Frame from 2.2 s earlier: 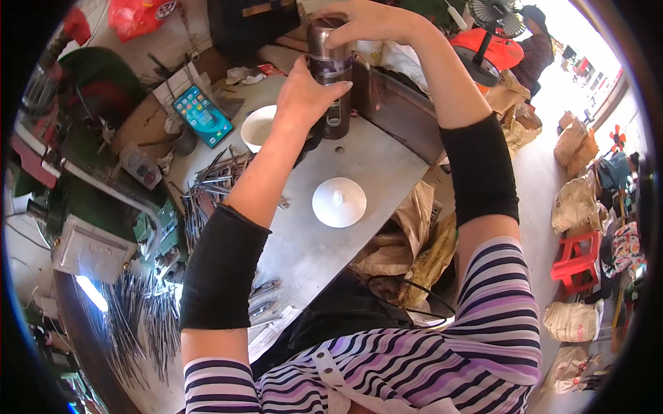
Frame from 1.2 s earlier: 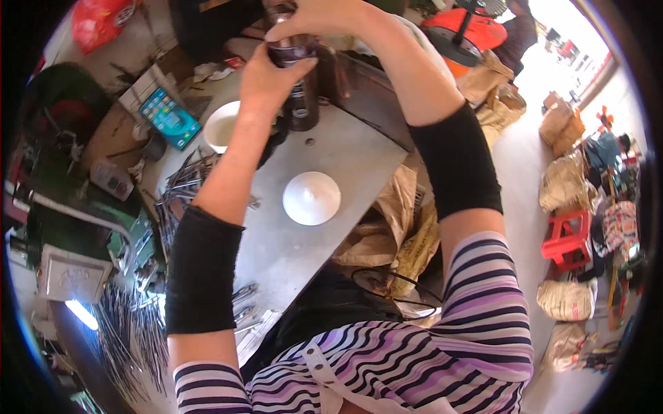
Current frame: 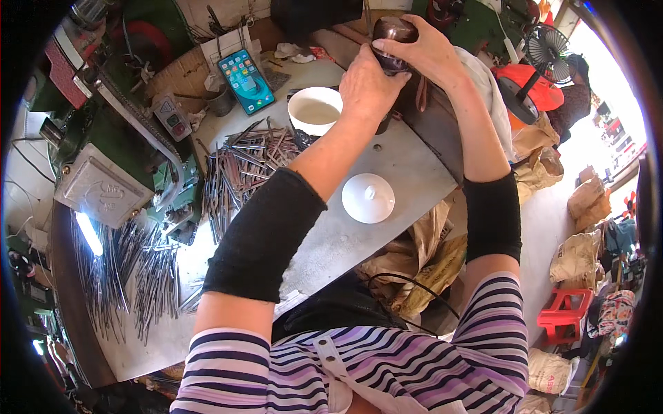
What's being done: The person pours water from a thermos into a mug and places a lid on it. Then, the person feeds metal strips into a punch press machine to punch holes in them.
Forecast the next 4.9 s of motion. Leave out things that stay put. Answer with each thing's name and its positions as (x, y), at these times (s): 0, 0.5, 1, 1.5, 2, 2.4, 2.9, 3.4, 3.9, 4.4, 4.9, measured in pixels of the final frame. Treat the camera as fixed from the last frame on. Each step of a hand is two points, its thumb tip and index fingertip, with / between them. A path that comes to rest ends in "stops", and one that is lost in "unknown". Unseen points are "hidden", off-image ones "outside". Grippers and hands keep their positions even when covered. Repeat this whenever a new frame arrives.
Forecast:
dark brown thermos: (392, 64) (409, 9) (399, 14) (393, 25) (394, 28) (371, 31) stops
white mug with black knitted sleeve: (315, 117) (315, 117) (315, 117) (315, 117) (315, 117) (315, 117) (315, 117) (319, 120) (321, 68) (319, 60) (319, 69)
left hand: (407, 81)/(374, 55) (336, 236)/(337, 197) (256, 265)/(258, 232) (260, 261)/(258, 233) (262, 261)/(260, 235) (256, 266)/(255, 240) (248, 279)/(245, 254) (245, 286)/(242, 262) (248, 288)/(245, 264) (246, 286)/(244, 262) (244, 293)/(243, 268)
right hand: (378, 45)/(405, 21) outside outside (395, 12)/outside (393, 7)/(423, 1) (379, 20)/(393, 4) (360, 140)/(364, 113) (360, 122)/(364, 133) (355, 69)/(356, 80) (340, 61)/(342, 68) (352, 88)/(363, 81)

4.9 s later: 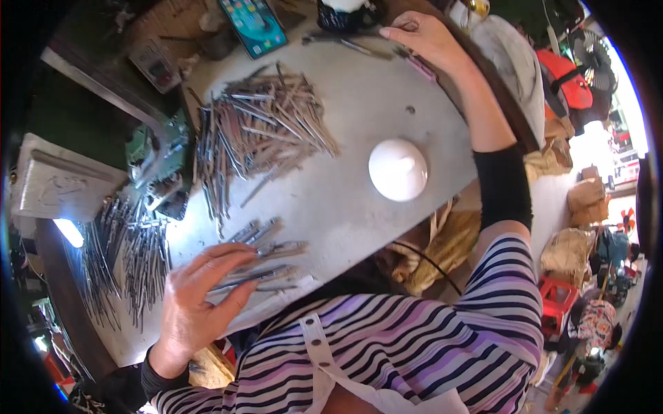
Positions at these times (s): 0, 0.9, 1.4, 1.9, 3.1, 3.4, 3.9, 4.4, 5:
white mug lid: (398, 170) (410, 86) outside outside stops
bundle of joined metal strips: (254, 261) (254, 261) (254, 261) (254, 261) (254, 261) (254, 261) (254, 261) (238, 251) (236, 243)
right hand: (386, 39)/(398, 34) (424, 77)/(412, 74) outside outside (289, 48)/(296, 40) (304, 97)/(309, 87) (315, 216)/(297, 177) (279, 262)/(236, 230) (283, 234)/(258, 223)

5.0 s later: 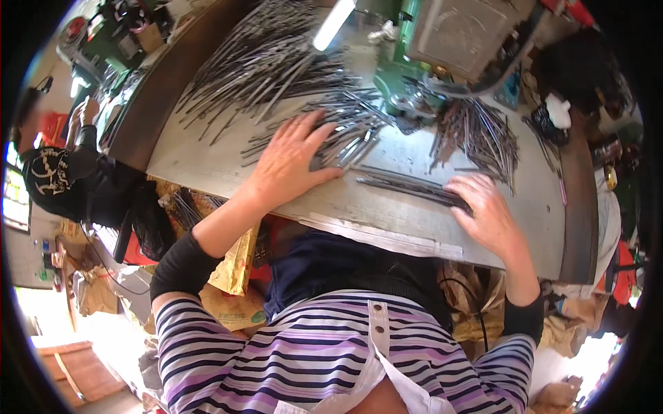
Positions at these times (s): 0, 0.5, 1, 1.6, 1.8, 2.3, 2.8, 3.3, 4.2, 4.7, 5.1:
short metal strip: hidden hidden hidden (488, 117) (482, 115) (491, 119) (488, 122) (488, 113) (460, 128) (437, 128) (433, 125)
long metal rib: hidden hidden hidden hidden hidden (361, 105) (374, 121) (389, 100) (384, 112) (389, 120) (390, 122)
left hand: (336, 168)/(330, 123) (278, 103)/(265, 79) (260, 84)/(254, 67) (273, 69)/(259, 53) (297, 73)/(290, 61) (361, 112)/(360, 100) (379, 128)/(374, 119) (398, 105)/(392, 101) (393, 107)/(399, 107) (405, 107)/(412, 114) (406, 108)/(413, 114)
right hand: (458, 211)/(453, 189) (460, 206)/(456, 185) (444, 205)/(436, 188) (491, 129)/(496, 125) (483, 123)/(488, 121) (488, 126)/(491, 122) (487, 123)/(489, 115) (488, 114)/(489, 113) (458, 121)/(453, 125) (435, 121)/(426, 121) (430, 116)/(422, 116)

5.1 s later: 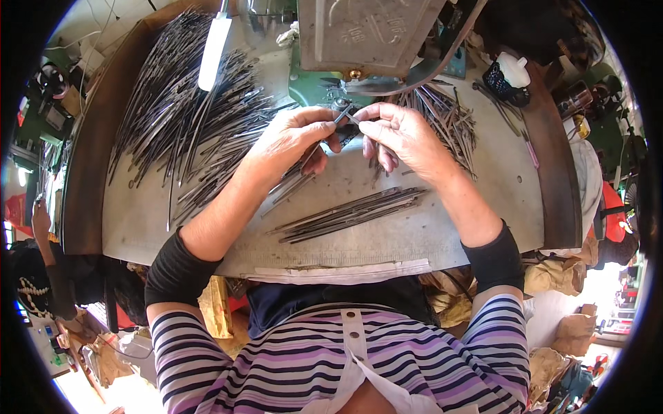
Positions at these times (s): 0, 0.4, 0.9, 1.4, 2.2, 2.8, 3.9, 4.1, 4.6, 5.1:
short metal strip: (369, 132) (367, 119) (367, 121) (364, 120) (389, 114) (399, 139) (399, 141) (391, 144) (376, 152) (384, 151)
long metal rib: (316, 145) (310, 131) (311, 126) (313, 124) (356, 115) (389, 104) (386, 107) (383, 105) (354, 112) (354, 106)
long thin metal strip: hidden hidden hidden hidden hidden hidden (187, 131) (192, 127) (283, 124) (308, 131)
left hand: (331, 124)/(343, 126) (329, 107)/(337, 117) (328, 105)/(335, 117) (327, 105)/(333, 118) (340, 117)/(347, 130) (222, 149)/(220, 136) (198, 98)/(194, 91) (216, 95)/(209, 87) (302, 108)/(303, 111) (335, 102)/(329, 107)
right hand: (362, 126)/(355, 123) (359, 110)/(353, 107) (357, 111)/(353, 108) (355, 112)/(351, 109) (399, 101)/(389, 100) (398, 102)/(386, 100) (393, 105)/(384, 105) (382, 112)/(372, 115) (358, 130)/(353, 132) (358, 117)/(353, 123)

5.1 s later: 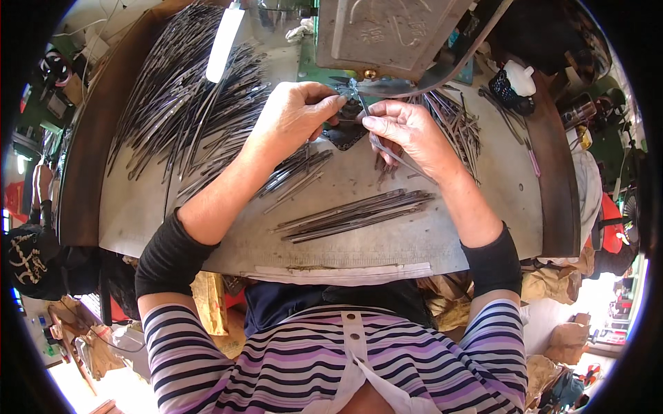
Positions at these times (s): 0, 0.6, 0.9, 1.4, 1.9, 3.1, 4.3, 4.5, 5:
short metal strip: (392, 153) (392, 157) (391, 158) (390, 159) (391, 160) (379, 168) (372, 140) (371, 126) (378, 101)
long metal rib: (364, 107) (360, 106) (360, 107) (360, 109) (362, 110) (345, 176) (367, 128) (366, 118) (356, 97)
long thin metal strip: (316, 129) (312, 135) (311, 137) (310, 144) (310, 161) (302, 138) (341, 138) (342, 128) (335, 98)
left hand: (344, 101)/(338, 106) (342, 104)/(335, 109) (342, 103)/(335, 109) (332, 111)/(328, 117) (334, 109)/(339, 123) (335, 108)/(339, 121) (348, 145)/(344, 144) (347, 133)/(338, 136) (338, 98)/(331, 110)
right hand: (367, 118)/(362, 123) (367, 122)/(358, 128) (365, 123)/(358, 127) (363, 123)/(352, 122) (366, 124)/(354, 118) (362, 139)/(352, 142) (380, 133)/(366, 124) (385, 116)/(374, 114) (403, 101)/(391, 93)

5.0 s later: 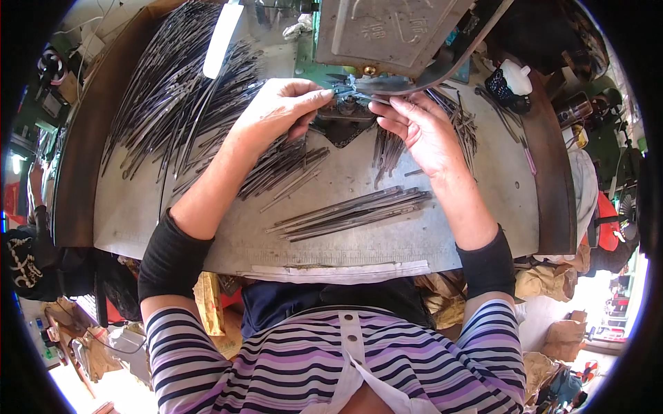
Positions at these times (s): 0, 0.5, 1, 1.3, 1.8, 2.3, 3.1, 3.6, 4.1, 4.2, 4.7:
long metal rib: (352, 95) (350, 97) (350, 188) (346, 194) stops
short metal strip: hidden hidden hidden (420, 154) (434, 166) (432, 161) (370, 156) (366, 146) (368, 142) (369, 142) (368, 129)
long metal rib: hidden hidden hidden (298, 163) (301, 157) (302, 126) (308, 128) (317, 138) (319, 137) (320, 137) (316, 121)
left hand: (335, 95)/(328, 108) (332, 96)/(324, 111) (339, 175)/(333, 163) (293, 176)/(284, 161) (295, 161)/(292, 153) (298, 124)/(297, 115) (309, 130)/(317, 120) (329, 137)/(320, 138) (337, 129)/(328, 147) (338, 129)/(329, 146) (335, 112)/(327, 129)
right hand: (400, 99)/(388, 91) (399, 99)/(385, 93) (415, 104)/(406, 101) (429, 160)/(428, 150) (436, 173)/(435, 167) (445, 166)/(433, 154) (364, 148)/(359, 145) (361, 141)/(359, 139) (362, 131)/(358, 131) (362, 129)/(359, 129) (364, 115)/(359, 116)

